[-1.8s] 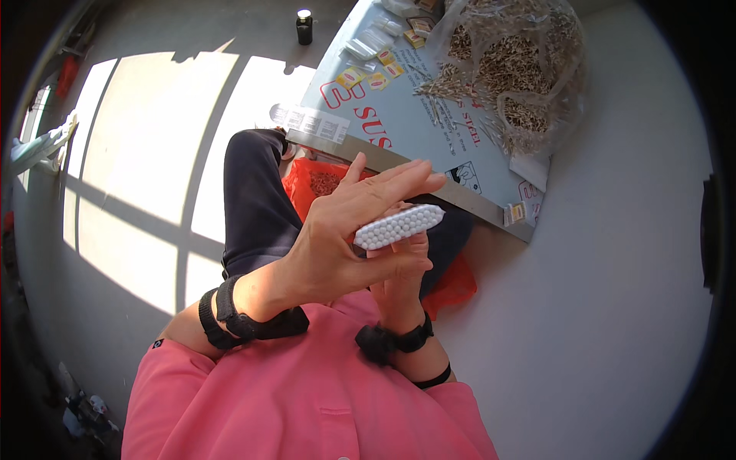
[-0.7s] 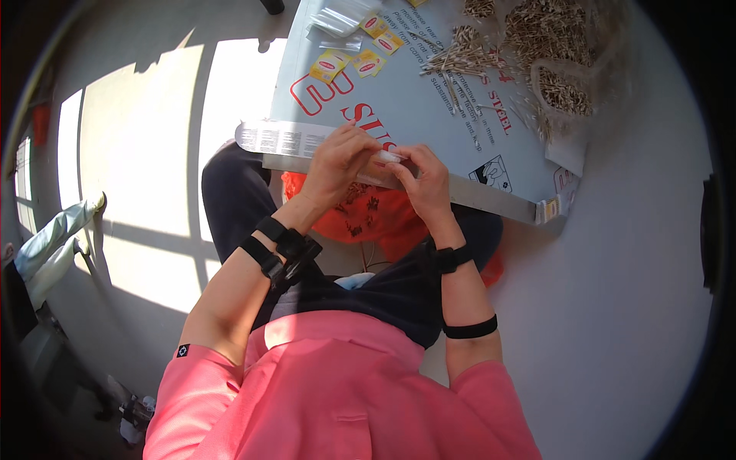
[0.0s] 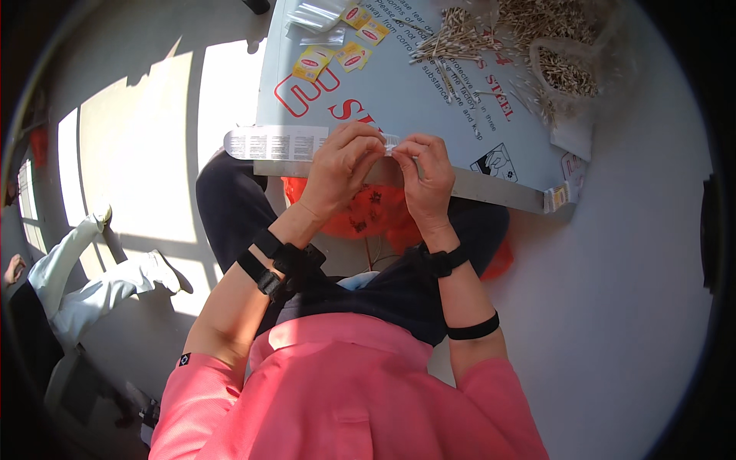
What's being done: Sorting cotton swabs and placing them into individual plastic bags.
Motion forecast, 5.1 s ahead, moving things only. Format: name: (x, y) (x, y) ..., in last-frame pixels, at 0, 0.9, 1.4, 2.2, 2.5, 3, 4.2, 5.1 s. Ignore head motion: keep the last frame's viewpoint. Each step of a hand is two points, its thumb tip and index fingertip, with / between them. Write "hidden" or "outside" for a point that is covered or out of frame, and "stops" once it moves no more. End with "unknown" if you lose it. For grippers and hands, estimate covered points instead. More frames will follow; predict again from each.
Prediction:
filled packet of cotton swabs: (385, 164) (395, 255) (398, 381) (580, 303) (591, 326) (586, 344) hidden hidden
empty clear plastic bag: hidden hidden hidden hidden hidden hidden (320, 40) (301, 108)
left hand: (377, 152)/(377, 144) (397, 267)/(405, 217) (400, 384)/(412, 329) (364, 325)/(382, 300) (364, 307)/(379, 287) (360, 306)/(372, 287) (314, 66)/(312, 57) (283, 111)/(282, 109)
right hand: (395, 147)/(400, 141) (463, 207)/(441, 197) (431, 363)/(429, 344) (577, 312)/(579, 298) (599, 333)/(600, 320) (593, 350)/(599, 336) (469, 220)/(471, 220) (463, 211)/(465, 216)

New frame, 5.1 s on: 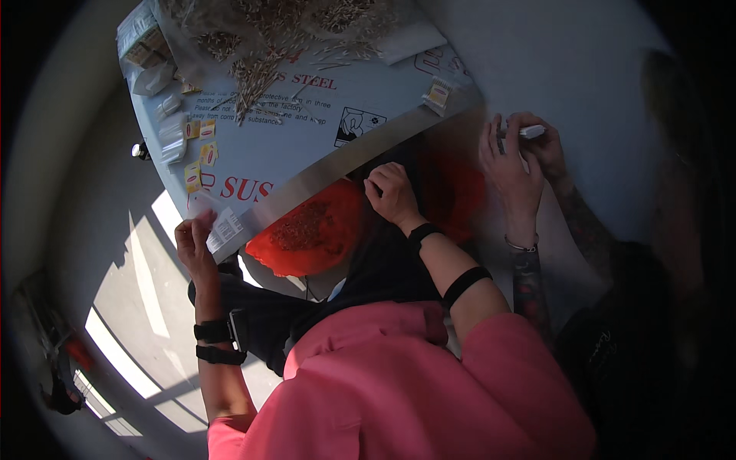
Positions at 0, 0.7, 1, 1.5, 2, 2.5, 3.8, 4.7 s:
empty clear plastic bag: (204, 210) (237, 279) (236, 283) (237, 318) (239, 320) (222, 312) (190, 398) (195, 398)
left hand: (194, 221)/(195, 219) (226, 286)/(233, 284) (224, 291)/(230, 288) (222, 327)/(222, 314) (219, 351)/(209, 275) (216, 319)/(182, 288) (207, 383)/(192, 371) (204, 389)/(193, 380)
right hand: (368, 181)/(373, 182) (253, 266)/(255, 261) (260, 276)/(260, 268) (267, 292)/(229, 304) (261, 320)/(256, 321) (240, 313)/(239, 307) (220, 428)/(225, 406) (227, 425)/(229, 411)

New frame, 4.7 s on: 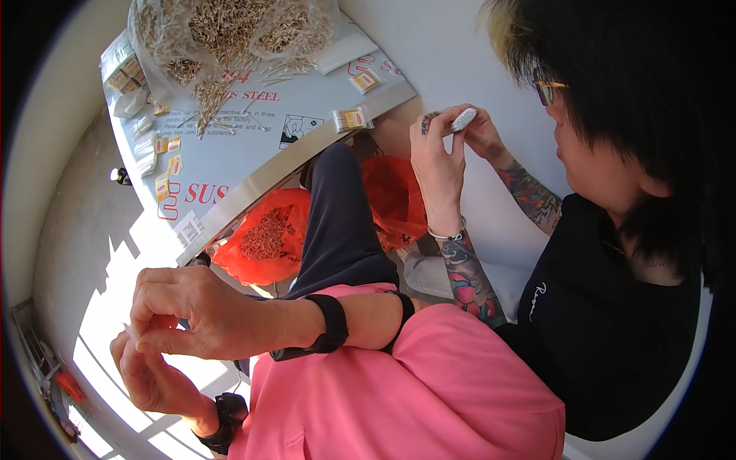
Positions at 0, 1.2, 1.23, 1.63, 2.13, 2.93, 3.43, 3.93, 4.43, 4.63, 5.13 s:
empty clear plastic bag: (131, 332) (165, 265) (164, 266) (160, 267) (157, 272) (150, 282) (153, 270) (148, 287) (151, 287) (141, 275) (150, 270)
left hand: (147, 342)/(137, 329) (193, 290)/(179, 279) (187, 294)/(175, 284) (166, 302)/(169, 293) (152, 303)/(153, 292) (169, 283)/(166, 282) (194, 287)/(179, 282) (176, 288)/(166, 285) (172, 282)/(164, 280) (165, 277)/(165, 280) (168, 264)/(167, 269)
right hand: (147, 349)/(149, 331) (178, 280)/(188, 276) (174, 283)/(185, 277) (161, 292)/(174, 284) (161, 292)/(171, 281) (177, 286)/(184, 274) (187, 277)/(189, 265) (175, 273)/(161, 259) (168, 273)/(166, 270) (166, 270)/(151, 253) (199, 262)/(180, 240)

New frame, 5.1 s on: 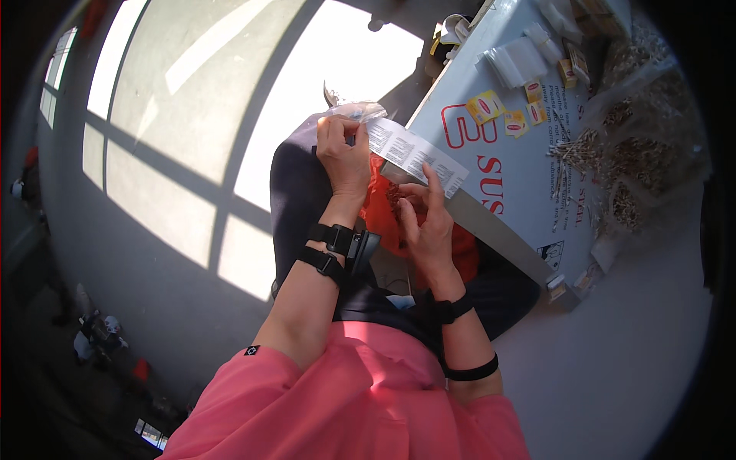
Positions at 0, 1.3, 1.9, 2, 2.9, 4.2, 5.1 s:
empty clear plastic bag: (352, 115) (375, 133) (392, 140) stops
small batch of cotton swabs: hidden hidden (555, 189) (555, 188) (520, 196) (501, 201) (495, 207)
left hand: (361, 126)/(356, 130) (387, 142)/(394, 139) (367, 176)/(354, 162) (400, 197)/(400, 189) (495, 192)/(513, 191) (486, 199)/(501, 195) (480, 205)/(496, 199)
right hand: (403, 201)/(426, 165) (411, 132)/(410, 111) (532, 200)/(539, 197) (546, 188)/(554, 187) (523, 209)/(531, 208) (502, 204)/(509, 205) (513, 197)/(520, 198)

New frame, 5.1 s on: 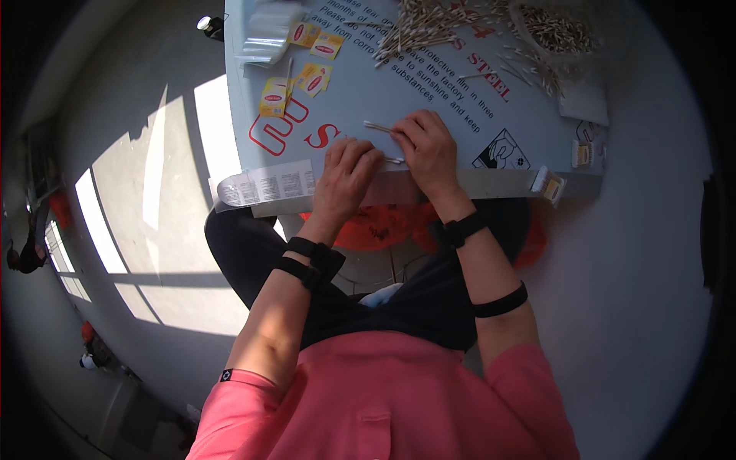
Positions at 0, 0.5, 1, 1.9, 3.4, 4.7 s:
wooden cotton swab: (289, 74) (289, 74) (291, 75) (381, 126) hidden hidden
left hand: (373, 169)/(379, 152) (372, 163)/(378, 139) (375, 164)/(381, 143) (377, 162)/(376, 136) (376, 161)/(382, 132) (371, 161)/(373, 126)
right hand: (396, 135)/(400, 131) (468, 89)/(469, 78) (301, 78)/(290, 76) (403, 134)/(401, 126) (399, 79)/(398, 73) (437, 112)/(444, 111)

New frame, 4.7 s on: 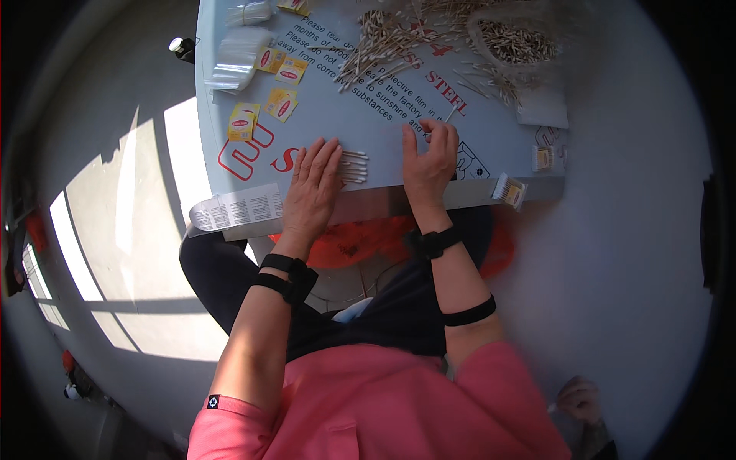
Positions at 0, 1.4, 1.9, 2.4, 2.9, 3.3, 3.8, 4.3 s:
pair of cotton swabs: hidden hidden (364, 102) (361, 114) (351, 125) hidden hidden hidden
wooden cotton swab: hidden hidden hidden hidden hidden hidden (419, 76) (371, 114)
right hand: (403, 130)/(409, 129) (401, 75)/(398, 65) (384, 75)/(377, 70) (372, 105)/(371, 93) (369, 124)/(370, 119) (406, 72)/(422, 76) (414, 80)/(424, 78) (385, 114)/(387, 108)

